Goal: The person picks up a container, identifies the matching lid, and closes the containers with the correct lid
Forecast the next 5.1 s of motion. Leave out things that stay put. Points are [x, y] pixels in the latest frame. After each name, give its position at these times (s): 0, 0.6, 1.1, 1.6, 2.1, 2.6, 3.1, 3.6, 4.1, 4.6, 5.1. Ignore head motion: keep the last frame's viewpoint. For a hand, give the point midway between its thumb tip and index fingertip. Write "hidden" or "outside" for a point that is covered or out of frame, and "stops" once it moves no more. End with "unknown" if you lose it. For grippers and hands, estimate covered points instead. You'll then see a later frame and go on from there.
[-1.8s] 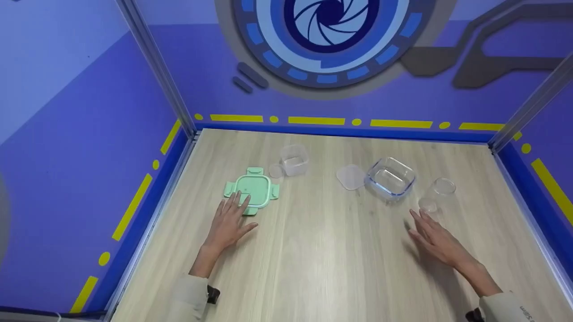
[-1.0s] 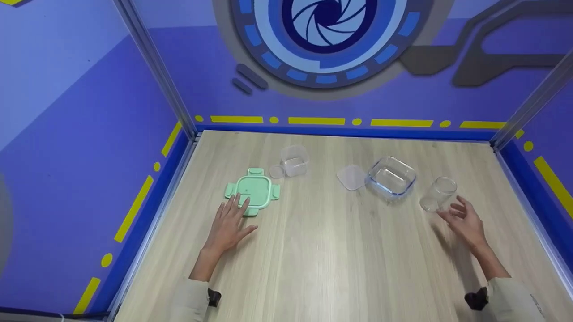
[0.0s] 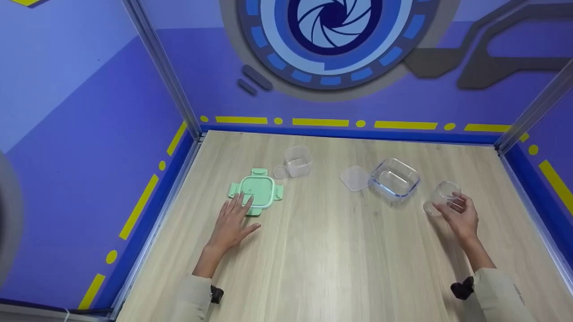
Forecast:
clear cylindrical jar: [441, 199] [395, 213] [355, 216] [344, 211] stops
small round translucent lid: [280, 172] [280, 172] [280, 172] [280, 172] [280, 172] [280, 172] [280, 172] [280, 172] [280, 169] [271, 167] [263, 174]
left hand: [259, 214] [259, 214] [261, 212] [269, 210] [268, 209] [273, 198] [274, 176] [280, 172] [286, 173] [276, 170] [269, 176]
right hand: [446, 202] [402, 214] [361, 217] [350, 213] stops

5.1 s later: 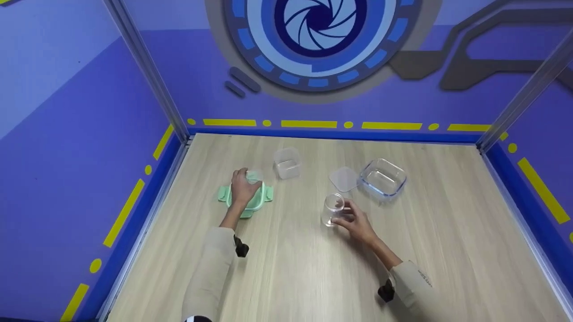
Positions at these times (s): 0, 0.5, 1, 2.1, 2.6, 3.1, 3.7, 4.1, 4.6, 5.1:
small round translucent lid: [252, 177] [265, 187] [275, 193] [290, 196] [306, 195] [316, 191] [324, 196] [329, 198] stops
left hand: [258, 178] [270, 188] [281, 195] [299, 197] [315, 198] [322, 192] [329, 198] [335, 200] stops

